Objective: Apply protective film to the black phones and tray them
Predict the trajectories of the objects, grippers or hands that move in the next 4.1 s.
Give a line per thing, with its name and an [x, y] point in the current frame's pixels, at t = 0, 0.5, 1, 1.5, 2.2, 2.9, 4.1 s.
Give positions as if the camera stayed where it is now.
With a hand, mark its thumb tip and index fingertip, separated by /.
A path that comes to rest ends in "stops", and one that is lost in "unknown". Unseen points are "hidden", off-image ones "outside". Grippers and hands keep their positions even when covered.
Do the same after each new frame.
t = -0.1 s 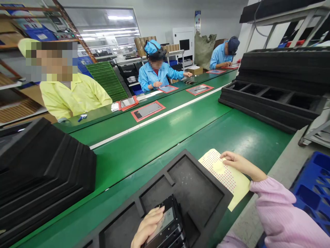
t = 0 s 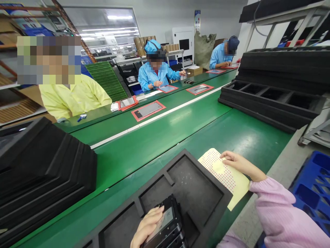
stack of black phones: [168, 226] [171, 240] [174, 243] outside outside outside [170, 247]
left hand: outside/[153, 230] outside/[159, 227] outside/[163, 234] outside/[163, 231] stops

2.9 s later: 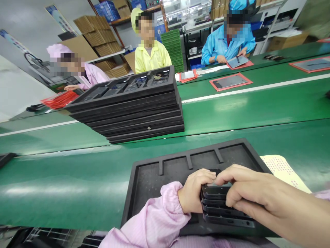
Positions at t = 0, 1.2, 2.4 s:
right hand: [233, 197]/[237, 215] [246, 225]/[244, 207] [243, 227]/[248, 220]

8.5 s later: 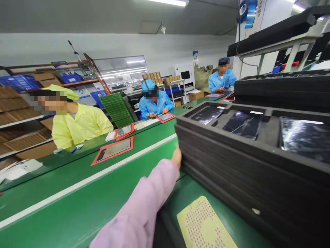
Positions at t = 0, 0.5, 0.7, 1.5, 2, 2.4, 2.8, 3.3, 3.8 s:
stack of black foam trays: [258, 165] [183, 186] stops
left hand: [179, 143]/[181, 146] [159, 162]/[158, 156] [74, 236]/[78, 234] outside unknown

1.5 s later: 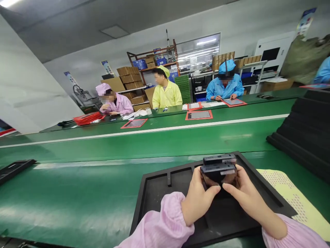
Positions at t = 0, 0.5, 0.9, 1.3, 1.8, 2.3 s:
stack of black phones: [219, 174] [234, 210] [239, 215] [240, 216] [244, 216] [215, 194]
left hand: [216, 190]/[210, 175] [226, 213]/[223, 197] [227, 213]/[226, 202] [227, 214]/[227, 203] [228, 209]/[232, 204] [217, 188]/[216, 191]
right hand: [222, 182]/[222, 166] [230, 210]/[232, 200] [236, 212]/[237, 209] [236, 210]/[238, 209] [260, 245]/[245, 213] [209, 160]/[208, 156]

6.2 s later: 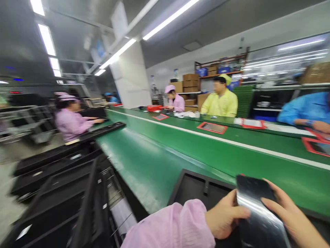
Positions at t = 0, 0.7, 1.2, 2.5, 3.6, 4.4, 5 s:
stack of black phones: [259, 214] [256, 210] [245, 203] [246, 223] [246, 205] [231, 196] [260, 220]
black phone: hidden hidden hidden hidden hidden [290, 227] [255, 190]
left hand: [260, 222]/[254, 199] [260, 242]/[259, 228] [244, 204]/[244, 202] [244, 210]/[242, 204] [245, 203]/[243, 202] [232, 187]/[229, 188] [264, 227]/[265, 235]
right hand: [260, 190]/[261, 183] [271, 204]/[263, 212] unknown

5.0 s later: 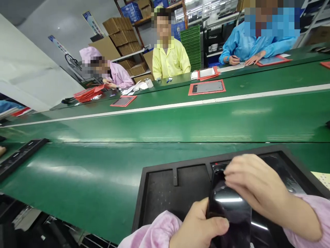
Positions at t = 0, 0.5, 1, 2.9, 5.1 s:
stack of black phones: [230, 210] [211, 203] [215, 203] hidden hidden
black phone: [284, 176] [284, 176] [284, 176] [284, 176] [224, 187]
black phone: [219, 169] [219, 169] [219, 169] [219, 169] [185, 242]
black foam tray: [219, 200] [219, 200] [219, 200] [219, 200] [189, 219]
left hand: [238, 225]/[237, 213] [203, 184]/[210, 188] [212, 195]/[215, 192] unknown
right hand: [234, 185]/[229, 193] [232, 210]/[219, 214] [227, 192]/[225, 190] [257, 154]/[253, 161] unknown

